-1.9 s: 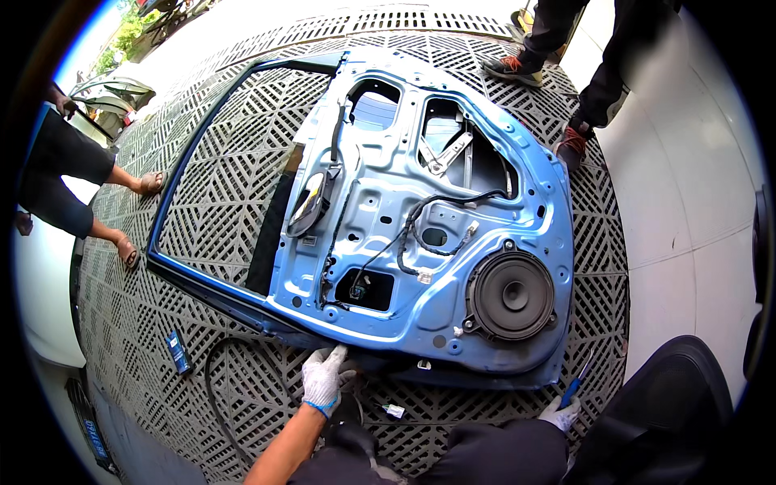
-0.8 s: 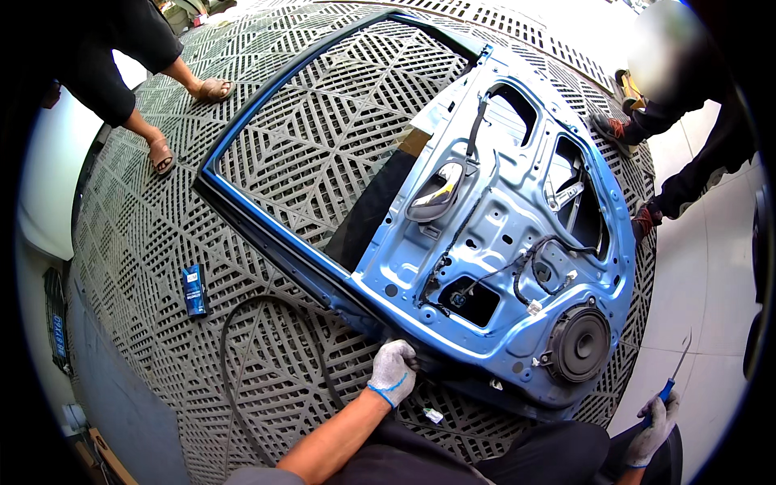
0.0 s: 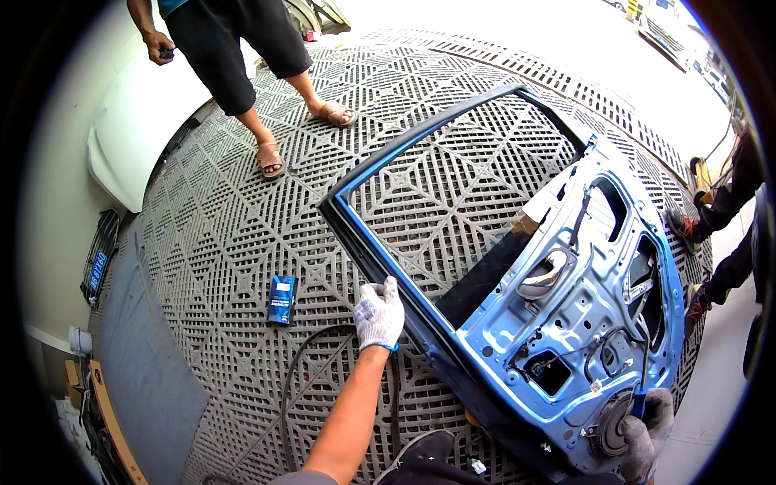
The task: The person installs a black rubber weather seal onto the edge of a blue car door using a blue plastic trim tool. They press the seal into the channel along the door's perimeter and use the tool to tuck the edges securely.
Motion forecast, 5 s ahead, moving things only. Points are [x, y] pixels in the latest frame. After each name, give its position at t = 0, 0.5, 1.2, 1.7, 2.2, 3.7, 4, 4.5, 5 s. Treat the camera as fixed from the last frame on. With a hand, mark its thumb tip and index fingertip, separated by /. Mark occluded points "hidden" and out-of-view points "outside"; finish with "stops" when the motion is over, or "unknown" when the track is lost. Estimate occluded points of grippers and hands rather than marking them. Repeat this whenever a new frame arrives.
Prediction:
blue-handled trim tool: [640, 393] [587, 398] [497, 413] [476, 382] [450, 379] [475, 368] [459, 314] [453, 298] [462, 301]
black rubber weather seal: [446, 354] [447, 352] [452, 362] [439, 343] [433, 342] [435, 346] [431, 342] [416, 338] [406, 351]
left hand: [391, 278]/[382, 293] [377, 252]/[373, 268] [443, 368]/[455, 353] [443, 365]/[449, 360] [436, 367]/[444, 360] [420, 349]/[425, 334] [418, 350]/[415, 327] [381, 313]/[386, 296] [353, 329]/[360, 321]
right hand: [629, 421]/[637, 401] [574, 430]/[581, 407] [500, 434]/[508, 420] [478, 401]/[487, 386] [445, 394]/[460, 381] [486, 387]/[477, 362] [473, 338]/[474, 309] [464, 322]/[468, 297] [468, 321]/[474, 302]

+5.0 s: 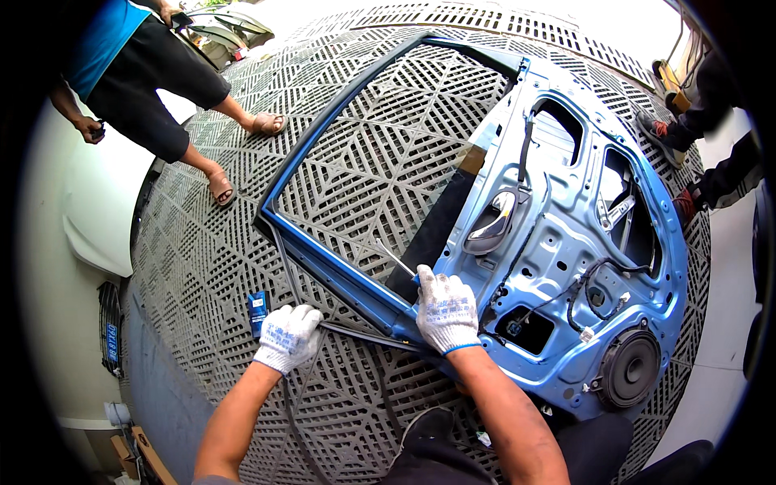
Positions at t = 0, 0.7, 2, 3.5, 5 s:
blue-handled trim tool: [411, 274] [404, 282] [522, 412] [511, 422] [464, 386]
black rubber weather seal: [370, 338] [355, 318] [423, 362] [426, 361] [399, 335]
left hand: [313, 329]/[316, 319] [266, 286]/[270, 274] [422, 367]/[417, 353] [430, 378]/[419, 366] [447, 370]/[450, 361]
right hand: [423, 293]/[424, 272] [418, 301]/[417, 279] [516, 437]/[528, 406] [509, 443]/[518, 420] [454, 418]/[478, 390]

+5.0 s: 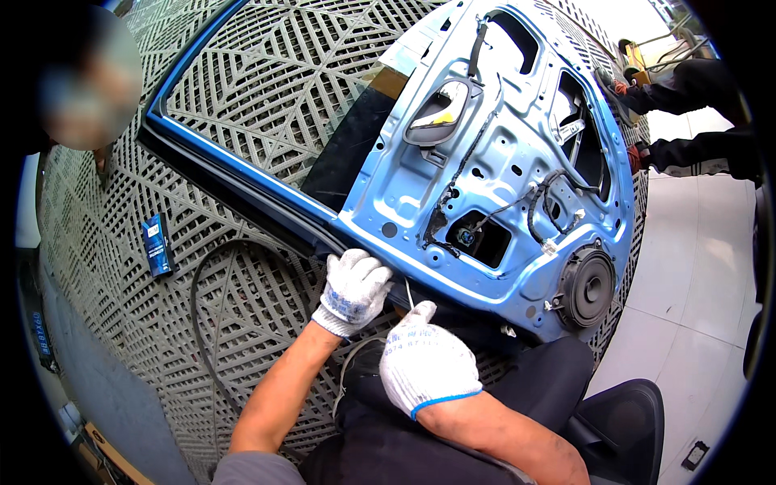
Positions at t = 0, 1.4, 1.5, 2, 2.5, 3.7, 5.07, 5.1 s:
blue-handled trim tool: [412, 306] [500, 357] [497, 357] [485, 355] [479, 352] [481, 338] [548, 370] [556, 373]
black rubber weather seal: [325, 245] [329, 261] [328, 262] [325, 259] [322, 252] [321, 250] [311, 255] [311, 256]
left hand: [385, 287]/[390, 275] [438, 323]/[441, 312] [437, 323]/[442, 313] [441, 323]/[444, 317] [444, 319]/[453, 314] [443, 319]/[449, 316] [444, 317]/[442, 318] [443, 318]/[442, 319]
right hand: [406, 347]/[428, 310] [503, 380]/[516, 358] [496, 379]/[511, 357] [487, 387]/[503, 354] [477, 384]/[498, 353] [486, 367]/[494, 345] [553, 397]/[556, 366] [560, 397]/[562, 364]

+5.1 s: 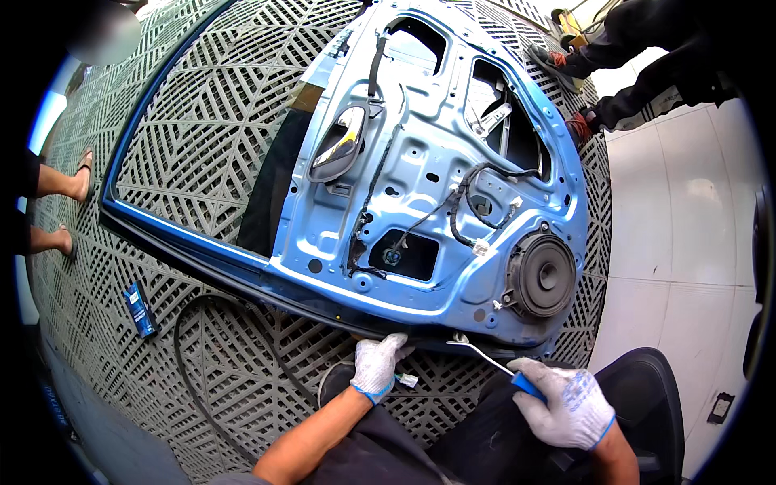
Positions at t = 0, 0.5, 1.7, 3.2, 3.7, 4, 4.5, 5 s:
blue-handled trim tool: [513, 375] [501, 386] [484, 369] [484, 343] [495, 338] [491, 353] [533, 379] [509, 376]
black rubber weather seal: [267, 297] [261, 295] [268, 297] [269, 297] [282, 301] [278, 300] [269, 297] [267, 297]
left hand: [402, 334]/[403, 335] [415, 329]/[416, 324] [422, 330]/[421, 320] [449, 334]/[442, 332] [460, 340]/[455, 344] [452, 346]/[451, 346] [470, 341]/[473, 340] [468, 351]/[468, 349]
right hand: [521, 399]/[518, 364] [495, 408]/[495, 387] [486, 393]/[496, 361] [492, 357]/[497, 343] [504, 349]/[505, 334] [510, 367]/[504, 346] [539, 400]/[541, 372] [516, 401]/[521, 371]

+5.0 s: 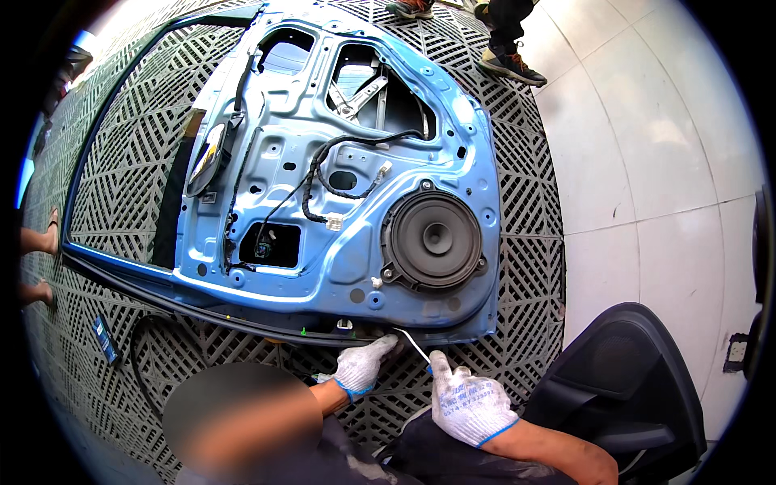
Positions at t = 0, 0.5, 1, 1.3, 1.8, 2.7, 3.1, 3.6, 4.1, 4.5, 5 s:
blue-handled trim tool: [428, 363] [415, 346] [414, 338] [460, 345] [480, 354] [477, 356] [484, 365] [484, 370] [471, 370] [459, 360] [457, 342]
left hand: [390, 341]/[393, 339] [393, 346]/[394, 341] [392, 351]/[395, 344] [409, 336]/[415, 336] [423, 328]/[429, 330] [429, 372]/[423, 348] [419, 351]/[411, 346] [410, 336]/[399, 342] [420, 343]/[407, 338] [417, 343]/[406, 337] [433, 343]/[425, 337]
right hand: [442, 391]/[444, 355] [418, 378]/[431, 353] [436, 358]/[439, 345] [485, 368]/[477, 338] [492, 379]/[489, 345] [486, 377]/[486, 344] [490, 384]/[491, 352] [489, 390]/[494, 364] [474, 392]/[483, 358] [466, 393]/[475, 355] [474, 375]/[472, 361]

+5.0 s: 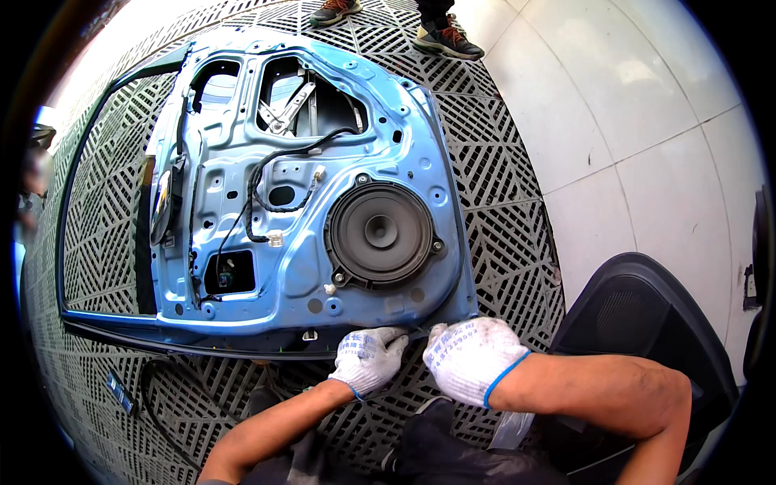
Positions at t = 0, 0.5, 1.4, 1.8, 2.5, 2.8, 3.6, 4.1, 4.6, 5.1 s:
blue-handled trim tool: [423, 335] [490, 345] [486, 318] [484, 312] [478, 317] [472, 316] [440, 309] [498, 253] [500, 277] [482, 278]
black rubber weather seal: [164, 348] [162, 355] [198, 362] [171, 359] [166, 357] [169, 354] [164, 358] [165, 361] [177, 363] [176, 359]
left hand: [406, 339]/[398, 334] [412, 343]/[401, 335] [436, 338]/[407, 321] [437, 340]/[420, 321] [439, 342]/[424, 322] [432, 345]/[424, 323] [424, 342]/[417, 332] [456, 331]/[428, 311] [468, 299]/[454, 286] [463, 326]/[447, 287]
right hand: [447, 366]/[446, 351] [501, 361]/[508, 345] [497, 341]/[498, 322] [501, 332]/[498, 316] [495, 337]/[491, 320] [490, 337]/[485, 318] [464, 318]/[462, 310] [521, 268]/[512, 249] [517, 292]/[515, 275] [498, 295]/[499, 279]

